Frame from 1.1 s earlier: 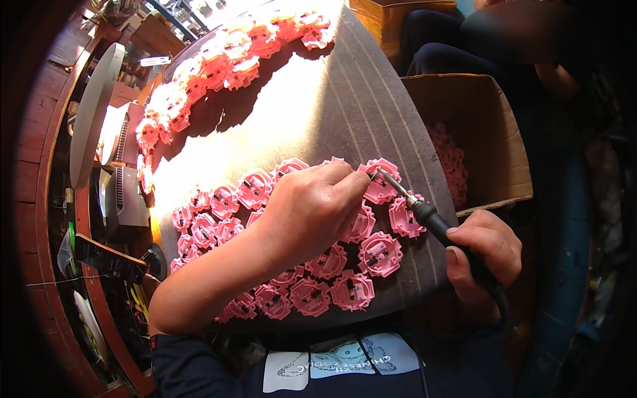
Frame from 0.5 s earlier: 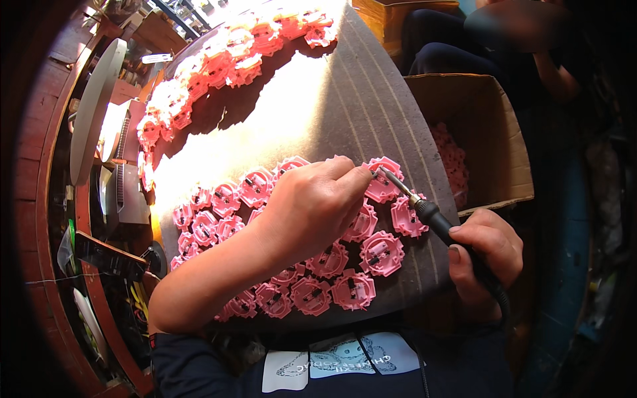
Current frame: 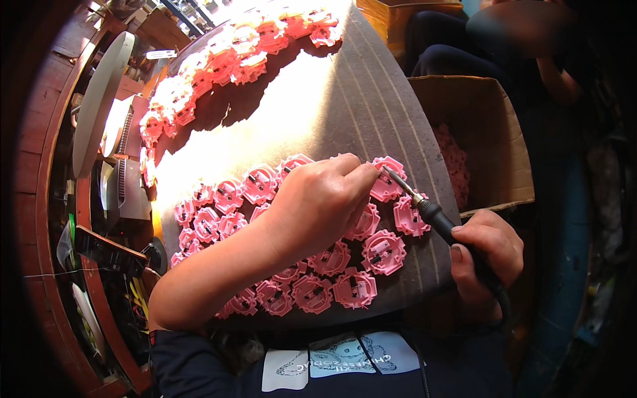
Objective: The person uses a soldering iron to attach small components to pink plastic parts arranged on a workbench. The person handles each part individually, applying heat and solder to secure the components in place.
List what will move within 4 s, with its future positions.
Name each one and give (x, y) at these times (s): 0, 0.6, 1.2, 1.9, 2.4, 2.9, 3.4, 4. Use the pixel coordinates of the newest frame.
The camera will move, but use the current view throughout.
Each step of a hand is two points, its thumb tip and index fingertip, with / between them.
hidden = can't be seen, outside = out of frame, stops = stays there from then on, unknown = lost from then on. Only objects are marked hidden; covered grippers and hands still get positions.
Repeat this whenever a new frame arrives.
black-handled soldering iron: (440, 221) (445, 237) (444, 236) (443, 236) (453, 236) (455, 252) (475, 284) (466, 349)
thin solder wire: (80, 271) (80, 270) (81, 270) (81, 271) (78, 275) (73, 298) (68, 295) hidden
left hand: (362, 188)/(365, 179) (360, 207)/(367, 198) (364, 204)/(369, 199) (365, 202)/(370, 196) (353, 204)/(355, 201) (258, 317)/(256, 312) (233, 361)/(228, 361) (225, 321)/(226, 322)
right hand: (444, 249)/(457, 229) (451, 264)/(463, 247) (448, 262)/(460, 246) (448, 262)/(460, 245) (460, 263)/(471, 246) (463, 280)/(475, 261) (484, 322)/(497, 291) (478, 378)/(487, 355)

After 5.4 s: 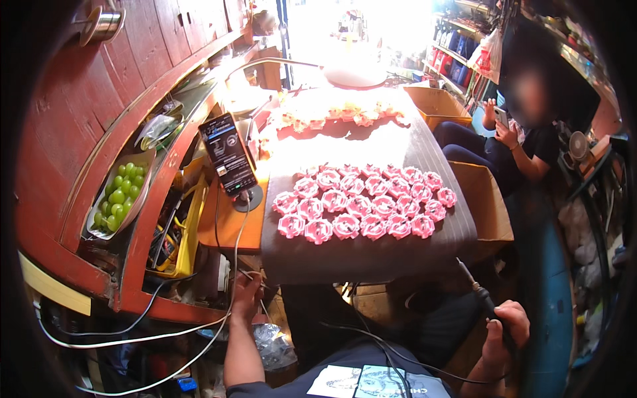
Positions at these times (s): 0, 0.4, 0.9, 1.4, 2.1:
black-handled soldering iron: (487, 301) (485, 221) (469, 198) (458, 190) (466, 199)
thin solder wire: hidden hidden (155, 149) (215, 122) (231, 132)
pink plastic part: (447, 197) (447, 197) (447, 197) (447, 197) (453, 210)
left hand: (257, 276)/(256, 275) (244, 286)/(243, 288) (268, 311)/(261, 311) (431, 260)/(440, 249) (442, 246)/(448, 231)
right hand: (490, 323)/(498, 311) (486, 248)/(490, 234) (450, 226)/(458, 209) (448, 218)/(447, 203) (456, 226)/(458, 214)

